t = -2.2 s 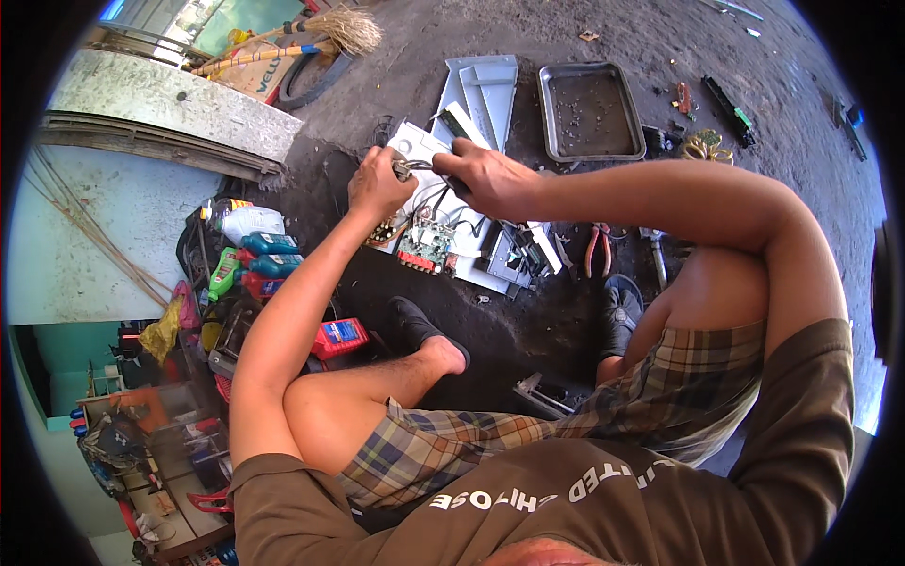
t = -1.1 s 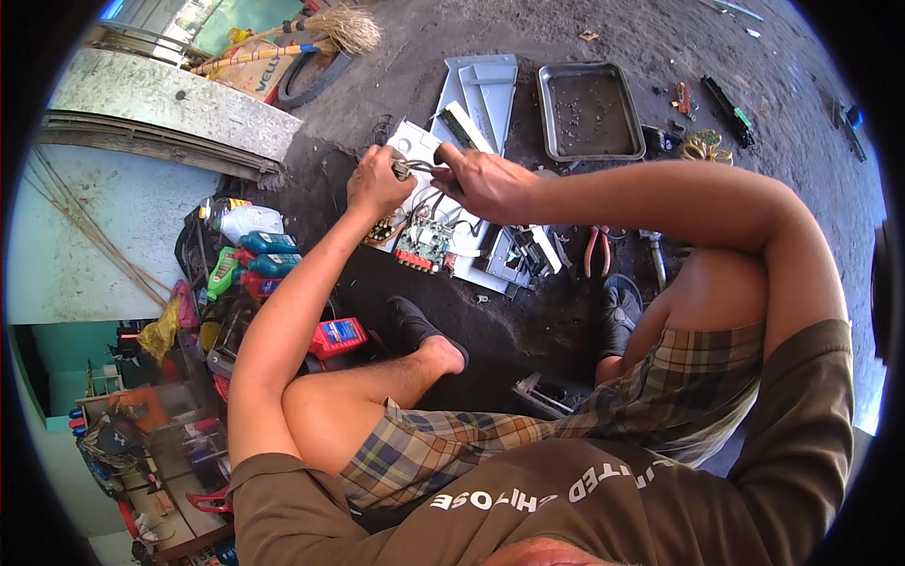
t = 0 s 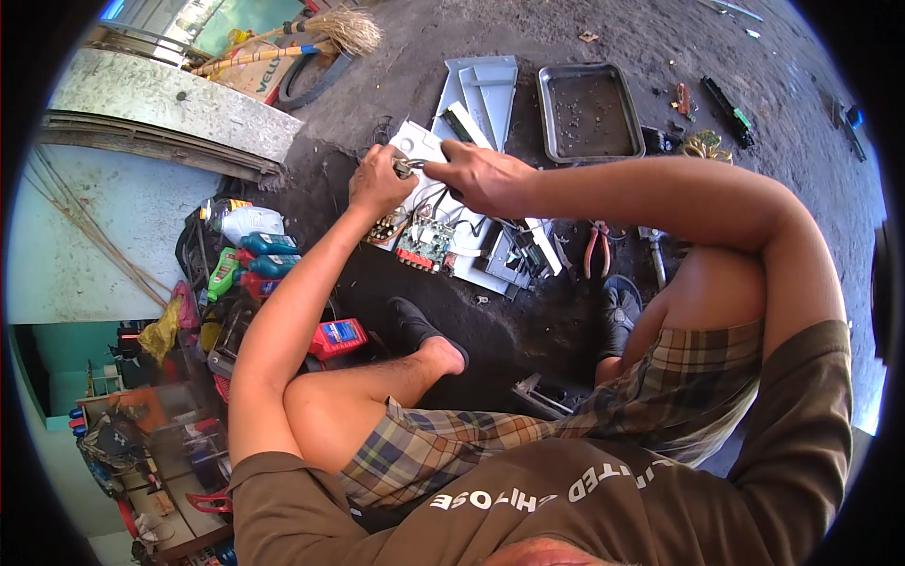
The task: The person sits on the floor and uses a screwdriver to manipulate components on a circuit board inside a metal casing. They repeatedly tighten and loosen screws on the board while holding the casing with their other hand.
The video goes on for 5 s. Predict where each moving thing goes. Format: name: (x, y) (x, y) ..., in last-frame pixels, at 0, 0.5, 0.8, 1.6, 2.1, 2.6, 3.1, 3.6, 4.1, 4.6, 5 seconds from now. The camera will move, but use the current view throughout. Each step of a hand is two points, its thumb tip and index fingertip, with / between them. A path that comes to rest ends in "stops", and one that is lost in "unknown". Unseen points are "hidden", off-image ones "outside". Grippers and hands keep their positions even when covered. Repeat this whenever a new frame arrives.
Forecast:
red-handled screwdriver: hidden hidden (512, 232) (516, 229) (530, 234) (535, 234) (540, 240) (570, 212) (587, 196) (585, 181) (584, 169)
white metal casing: (430, 191) (432, 189) (449, 178) (455, 174) (459, 167) stops
narrow green-brown circuit board with cables: (380, 228) (384, 229) hidden hidden hidden hidden hidden (435, 246) (451, 231) stops
left hand: (414, 176)/(398, 160) (418, 178)/(402, 162) (437, 180)/(423, 159) (439, 187)/(423, 161) (442, 193)/(433, 167) (453, 197)/(438, 169) (454, 195)/(436, 167) (470, 200)/(450, 175) (462, 194)/(457, 177) (446, 197)/(458, 189) (445, 199)/(450, 182)
right hand: (442, 188)/(437, 170) (459, 193)/(451, 161) (453, 184)/(442, 167) (453, 168)/(447, 182) (456, 173)/(455, 188) (461, 176)/(457, 189) (468, 177)/(472, 186) (477, 189)/(488, 198) (487, 199)/(482, 196) (482, 189)/(481, 187) (497, 174)/(497, 164)

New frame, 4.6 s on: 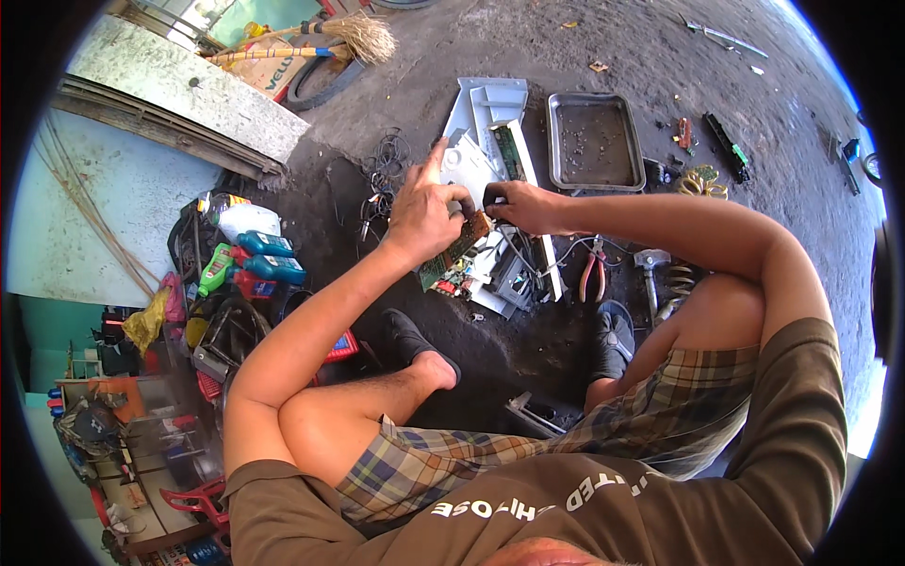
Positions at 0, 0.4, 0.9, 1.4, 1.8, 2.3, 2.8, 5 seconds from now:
red-handled screwdriver: (591, 208) (590, 197) (640, 201) (607, 234) (570, 266) hidden hidden hidden
white metal casing: (470, 178) (469, 180) (473, 180) (451, 190) (448, 191) (442, 175) (450, 174) (452, 174)
left hand: (454, 214)/(466, 206) (452, 215)/(458, 199) (456, 216)/(458, 193) (427, 248)/(432, 178) (419, 222)/(420, 154) (409, 187)/(397, 178) (418, 194)/(406, 164) (422, 188)/(408, 168)
right hand: (489, 209)/(487, 206) (504, 195)/(505, 186) (589, 127)/(597, 147) (508, 179)/(535, 202) (508, 228)/(519, 241) (498, 215)/(485, 205) (497, 232)/(484, 221) (492, 227)/(490, 228)

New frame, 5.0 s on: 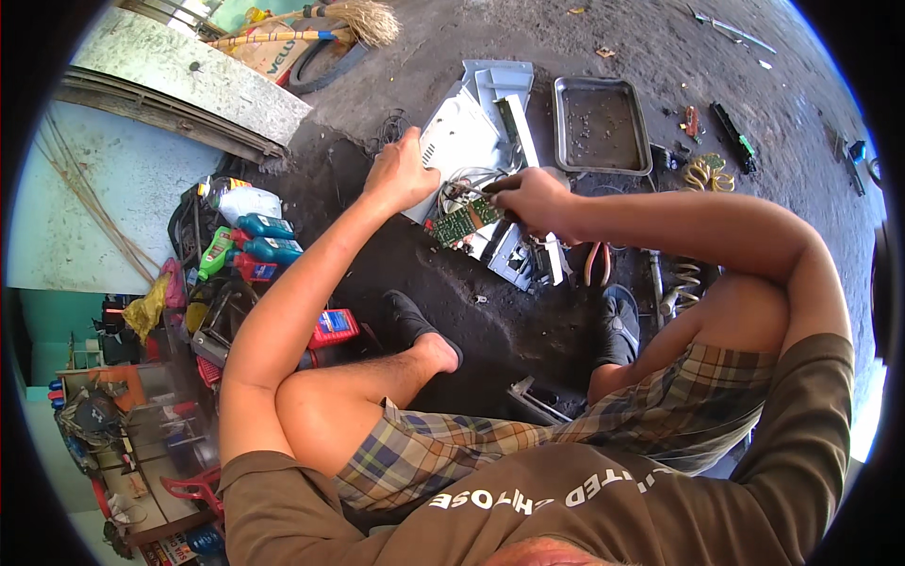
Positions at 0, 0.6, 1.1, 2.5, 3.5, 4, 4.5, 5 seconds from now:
left hand: (428, 166)/(413, 146) (430, 162)/(416, 122) (436, 175)/(463, 145) (454, 183)/(458, 179) (437, 173)/(435, 177) (434, 173)/(444, 177) (425, 174)/(441, 174) (438, 169)/(440, 173)
right hand: (499, 206)/(497, 207) (500, 189)/(504, 189) (499, 191)/(501, 180) (491, 185)/(493, 186) (489, 189)/(504, 182) (486, 193)/(496, 195) (481, 193)/(491, 197) (479, 197)/(491, 202)

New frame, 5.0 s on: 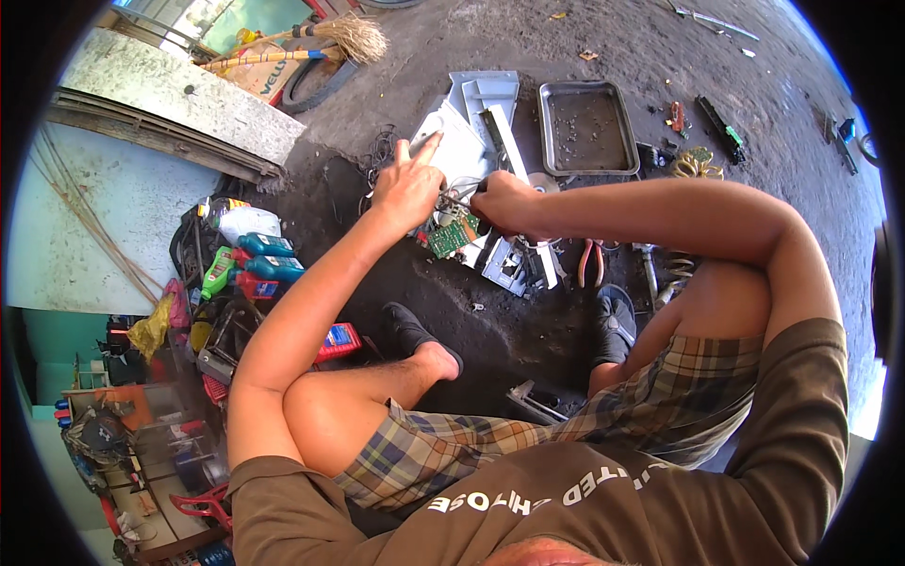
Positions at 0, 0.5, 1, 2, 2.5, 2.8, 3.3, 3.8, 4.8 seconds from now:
narrow green-brown circuit board with cables: (455, 233) (457, 232) (457, 231) (470, 247) stops
left hand: (429, 183)/(431, 186) (420, 187)/(424, 188) (420, 189)/(414, 192) (429, 214)/(436, 197) (429, 206)/(427, 193) (429, 205)/(429, 192) (429, 203)/(430, 193) stops
right hand: (469, 208)/(481, 211) (471, 202)/(479, 194) (470, 206)/(476, 208) (467, 211)/(449, 199) stops

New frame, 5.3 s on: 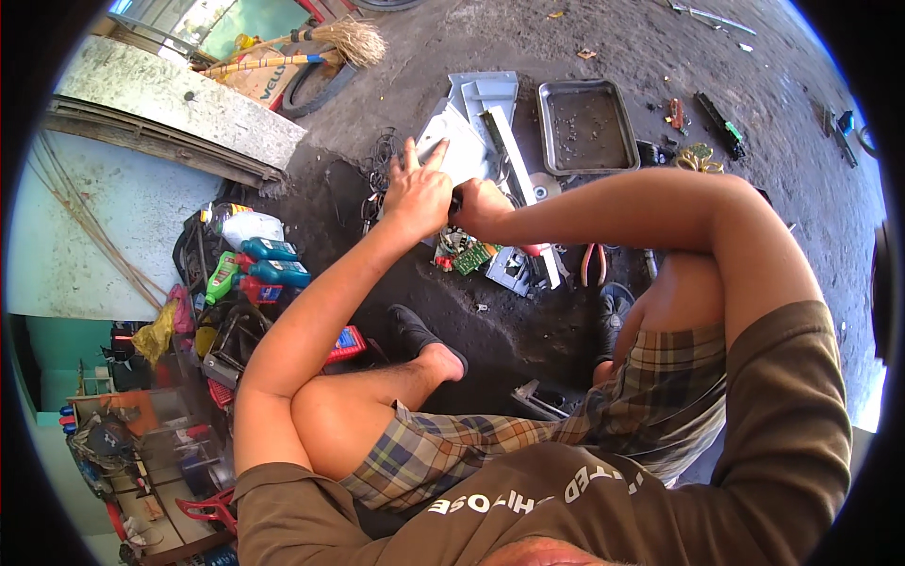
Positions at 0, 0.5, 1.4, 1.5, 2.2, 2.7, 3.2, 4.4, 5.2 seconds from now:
red-handled screwdriver: (532, 249) (530, 246) hidden hidden hidden (535, 231) (535, 231) (534, 229) (526, 230)
white metal casing: (460, 160) (458, 161) (452, 163) (452, 163) (441, 166) stops
left hand: (432, 198)/(432, 192) (432, 195)/(429, 190) (420, 192)/(429, 183) (421, 190)/(431, 181) (448, 212)/(446, 200) (442, 221)/(447, 216) (443, 223)/(439, 225) (442, 222)/(442, 222) (440, 209)/(441, 209)

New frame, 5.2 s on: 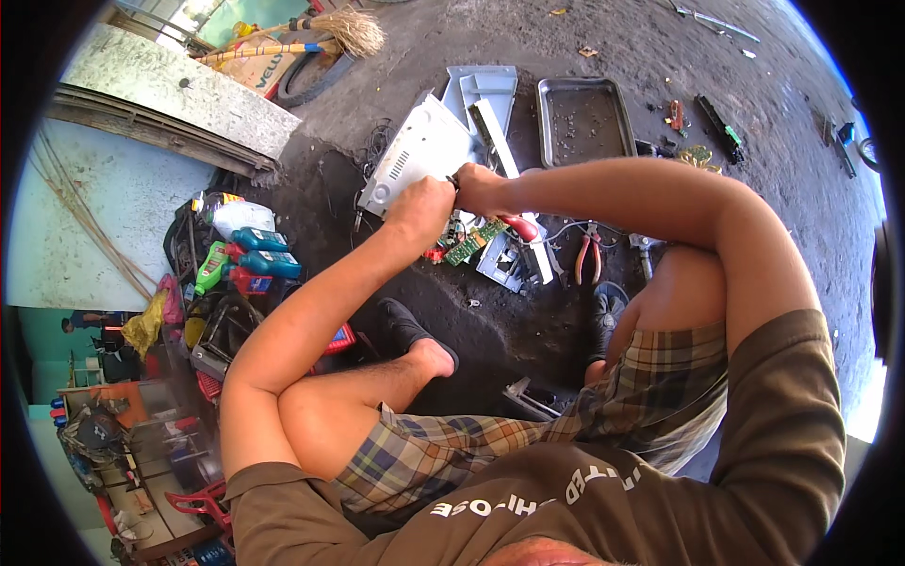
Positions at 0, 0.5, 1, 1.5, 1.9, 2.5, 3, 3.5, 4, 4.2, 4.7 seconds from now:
red-handled screwdriver: (520, 226) (514, 229) (513, 233) (516, 231) (514, 232) (512, 229) (514, 228) (517, 227) (525, 228) (527, 226) (481, 244)
left hand: (432, 203)/(434, 203) (421, 204)/(419, 196) (428, 215)/(421, 204) (429, 210)/(428, 201) (426, 210)/(427, 209) (427, 210)/(423, 212) (423, 217)/(423, 216) (426, 211)/(423, 209) (432, 168)/(420, 169) (419, 151)/(408, 145) (437, 186)/(430, 168)
right hand: (446, 206)/(460, 198) (439, 206)/(452, 195) (441, 210)/(454, 200) (442, 210)/(453, 198) (444, 210)/(457, 205) (443, 206)/(456, 204) (444, 205)/(459, 203) (448, 206)/(455, 199) (454, 211)/(459, 207) (456, 210)/(458, 210) (438, 157)/(429, 184)

